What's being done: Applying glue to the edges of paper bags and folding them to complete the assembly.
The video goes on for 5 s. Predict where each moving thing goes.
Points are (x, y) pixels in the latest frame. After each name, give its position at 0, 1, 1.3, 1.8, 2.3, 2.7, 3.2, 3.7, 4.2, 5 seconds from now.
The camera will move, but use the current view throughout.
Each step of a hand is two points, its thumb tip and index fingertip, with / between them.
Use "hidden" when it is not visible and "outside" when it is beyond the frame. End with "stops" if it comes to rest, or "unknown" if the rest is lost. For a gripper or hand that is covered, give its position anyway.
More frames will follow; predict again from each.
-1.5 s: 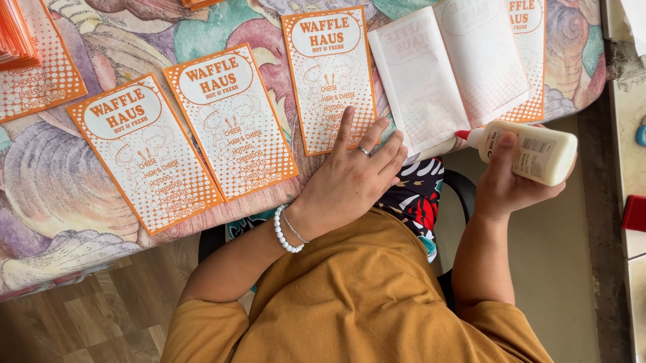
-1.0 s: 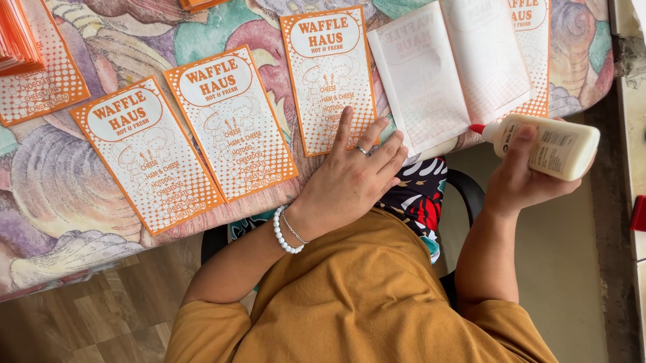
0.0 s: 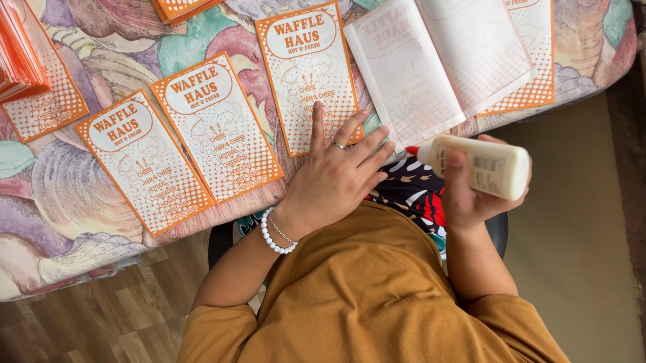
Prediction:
white glue bottle with red nozzle: (477, 165) (596, 157) (610, 165) (599, 163) (489, 153) (488, 157) (440, 160) (444, 160) (433, 169) (514, 132)
orange and white Waffle Haus paper bag: (440, 65) (431, 55) (435, 62) (425, 67) (398, 72) (403, 94) (407, 89) stops
left hand: (388, 176)/(394, 145) (404, 18)/outside (416, 19)/(418, 3) (366, 66)/(362, 67) (369, 102)/(368, 89) (356, 114)/(376, 100) (359, 148)/(367, 133) (361, 159)/(364, 136) (362, 158)/(366, 133) (362, 156)/(367, 125)
right hand: (459, 153)/(519, 164) (616, 148)/(582, 137) (629, 156)/(592, 156) (613, 157)/(590, 145) (485, 144)/(503, 127) (453, 155)/(495, 126) (408, 151)/(446, 139) (415, 150)/(451, 142) (410, 157)/(450, 149) (489, 121)/(545, 127)

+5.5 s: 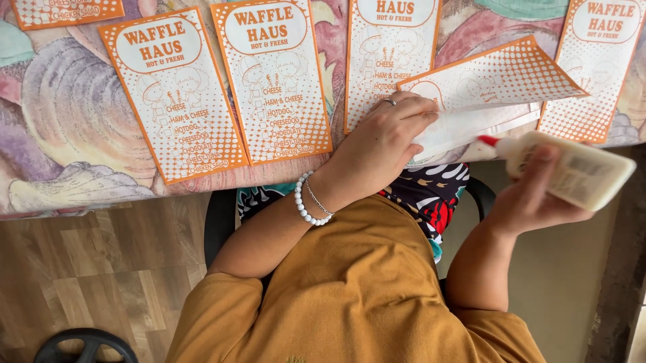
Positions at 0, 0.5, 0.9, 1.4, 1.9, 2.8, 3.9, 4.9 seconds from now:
white glue bottle with red nozzle: (567, 169) (575, 166) (585, 164) (608, 156) (615, 153) outside outside outside
orange and white Waffle Haus paper bag: (487, 91) (486, 91) (485, 93) (487, 92) (486, 91) (477, 137) (508, 213) (490, 225)
left hand: (417, 151)/(439, 117) (416, 148)/(437, 118) (415, 148)/(436, 117) (414, 148)/(437, 117) (415, 148)/(437, 117) (438, 219)/(428, 203) (504, 195)/(522, 162) (471, 196)/(471, 193)
right hand: (546, 152)/(608, 171) (556, 148)/(615, 167) (570, 145)/(633, 168) (598, 141)/(644, 165) (603, 137)/(643, 150) outside (598, 262)/outside (542, 213)/outside

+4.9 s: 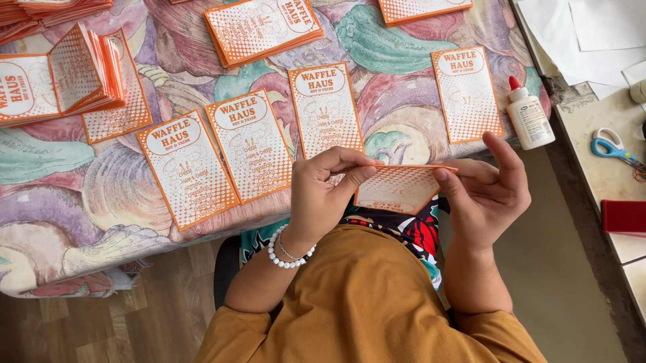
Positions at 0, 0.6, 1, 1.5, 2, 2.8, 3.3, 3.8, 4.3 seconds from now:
orange and white Waffle Haus paper bag: (400, 187) (379, 186) (380, 182) (406, 172) (403, 164) (404, 147) (382, 138) (377, 137) (376, 139)
left hand: (374, 166)/(373, 164) (362, 172)/(362, 173) (343, 181)/(342, 168) (362, 157)/(356, 154) (345, 150)/(340, 149) (345, 127)/(343, 131) (369, 169)/(358, 138) stops
right hand: (435, 172)/(493, 134) (413, 158)/(418, 160) (410, 172)/(448, 112) (442, 176)/(480, 99) (471, 141)/(514, 104) (462, 112)/(489, 85) (393, 131)/(397, 95) (422, 126)/(430, 87) (420, 131)/(425, 94)

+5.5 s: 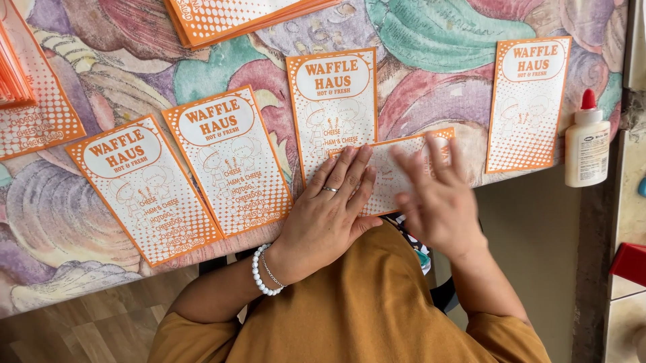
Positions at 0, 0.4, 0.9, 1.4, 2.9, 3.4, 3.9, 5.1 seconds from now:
orange and white Waffle Haus paper bag: (396, 173) (395, 176) (395, 178) (426, 182) (526, 123) stops
left hand: (385, 220)/(374, 167) (381, 221)/(371, 169) (364, 224)/(354, 167) (413, 258)/(388, 229) (365, 205)/(356, 179) (355, 193)/(343, 170) (353, 194)/(342, 172) (361, 201)/(349, 180)
right hand: (402, 184)/(421, 139) (432, 171)/(445, 126) (457, 174)/(469, 132) (431, 216)/(426, 205) outside unknown

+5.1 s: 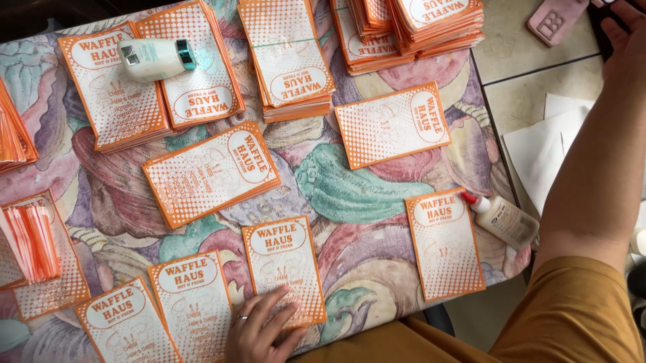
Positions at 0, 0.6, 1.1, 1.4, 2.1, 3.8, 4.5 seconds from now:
white glue bottle with red nozzle: (504, 221) (504, 221) (522, 216) (466, 317) (375, 314) hidden (379, 320)
orange and white Waffle Haus paper bag: (285, 273) (285, 273) (320, 269) (353, 269) (334, 269) (318, 266) (318, 266)
left hand: (307, 326)/(296, 306) (308, 337)/(307, 324) (332, 319)/(328, 318) (328, 307)/(319, 302) outside/(292, 332) outside/(292, 343) outside/(290, 339)
right hand: (644, 5)/outside (528, 237)/(528, 192) (511, 261)/(519, 230) (459, 348)/(447, 298) (361, 361)/(350, 318) unknown

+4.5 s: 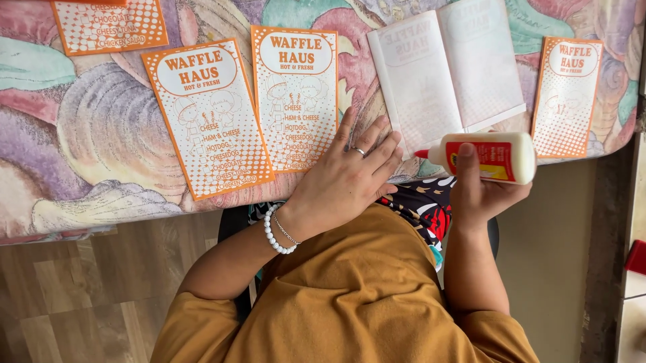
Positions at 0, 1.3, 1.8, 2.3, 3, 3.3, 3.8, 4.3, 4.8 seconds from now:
white glue bottle with red nozzle: (485, 157) (500, 161) (524, 154) (539, 149) (477, 170) (491, 166) (488, 167) (502, 165) (524, 156)
right hand: (465, 145)/(490, 146) (487, 144)/(511, 149) (513, 141)/(550, 150) (528, 134)/(562, 140) (468, 157)/(500, 156) (479, 155)/(507, 155) (477, 156)/(519, 160) (491, 153)/(540, 167) (523, 138)/(540, 146)

